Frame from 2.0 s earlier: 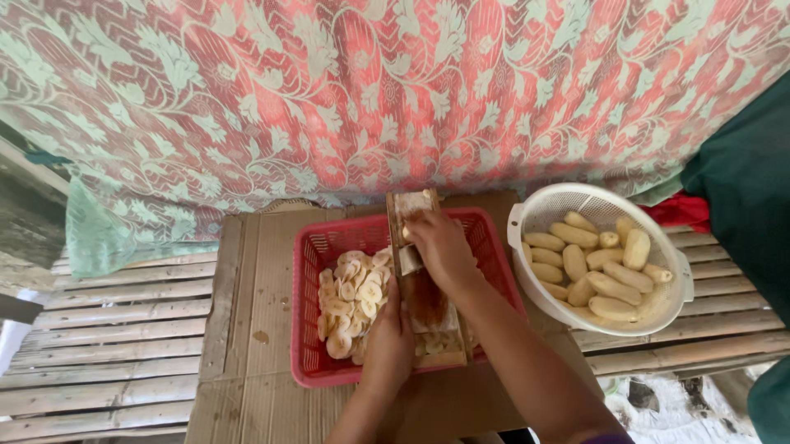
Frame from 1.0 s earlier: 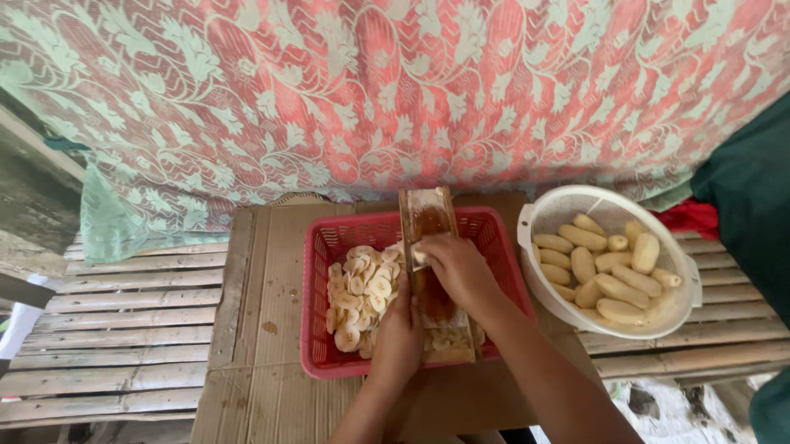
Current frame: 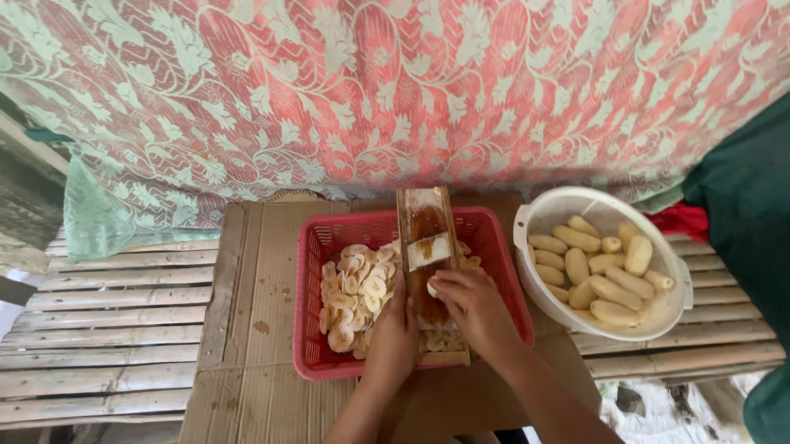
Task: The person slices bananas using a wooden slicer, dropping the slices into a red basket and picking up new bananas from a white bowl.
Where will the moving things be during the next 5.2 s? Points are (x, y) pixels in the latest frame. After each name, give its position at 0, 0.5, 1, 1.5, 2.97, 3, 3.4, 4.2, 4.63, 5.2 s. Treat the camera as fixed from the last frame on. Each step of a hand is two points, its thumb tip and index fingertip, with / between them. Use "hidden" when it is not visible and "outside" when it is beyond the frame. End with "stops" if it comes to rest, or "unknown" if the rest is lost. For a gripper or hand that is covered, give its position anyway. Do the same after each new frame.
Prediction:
peeled banana piece: (434, 286) (432, 244) (430, 299) (419, 225) (423, 244) (423, 246) (428, 278) (427, 245) (422, 283) (421, 286)
right hand: (444, 292)/(434, 277) (439, 248)/(430, 236) (437, 307)/(431, 293) (420, 233)/(416, 219) (419, 253)/(422, 238) (419, 253)/(421, 237) (427, 288)/(428, 273) (426, 251)/(427, 239) (425, 287)/(422, 275) (423, 294)/(419, 281)

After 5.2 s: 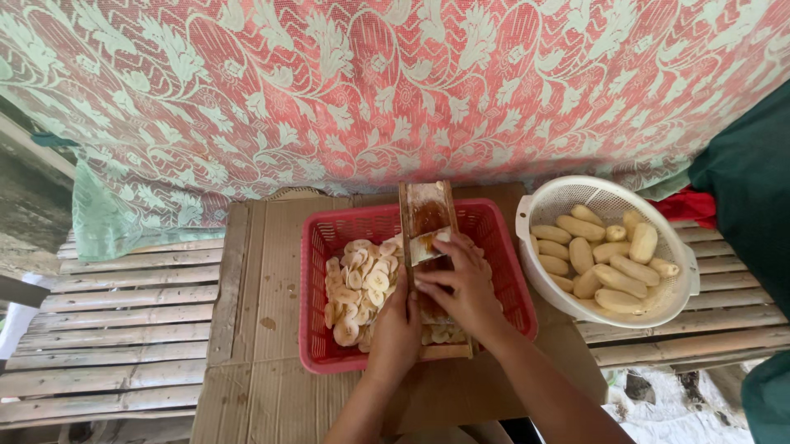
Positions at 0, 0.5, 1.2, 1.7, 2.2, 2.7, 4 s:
wooden slicer: (434, 270) (438, 258) (441, 260) (434, 259) (423, 258) (432, 268) (424, 256)
peeled banana piece: (420, 284) (428, 281) (428, 281) (428, 281) (428, 281) (421, 265) (410, 267)
right hand: (423, 290)/(419, 278) (457, 265)/(469, 239) (459, 235)/(476, 211) (459, 255)/(452, 223) (460, 253)/(463, 233) (426, 276)/(423, 266) (416, 279)/(416, 267)

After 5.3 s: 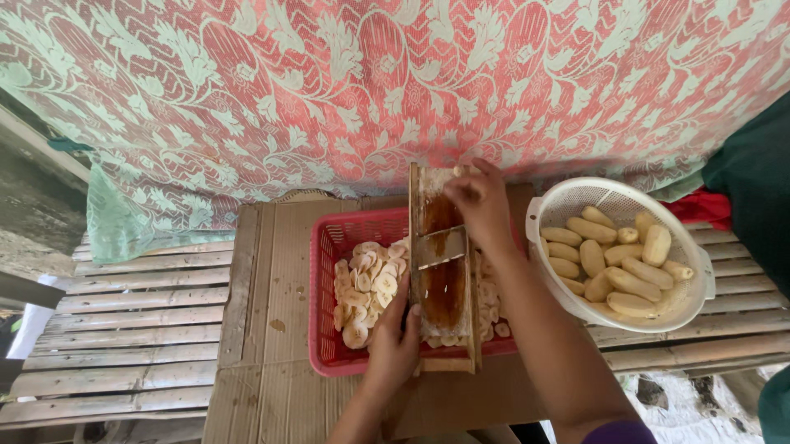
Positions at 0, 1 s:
wooden slicer: (443, 265) (432, 279)
right hand: (449, 190)/(454, 186) (590, 267)/(579, 243)

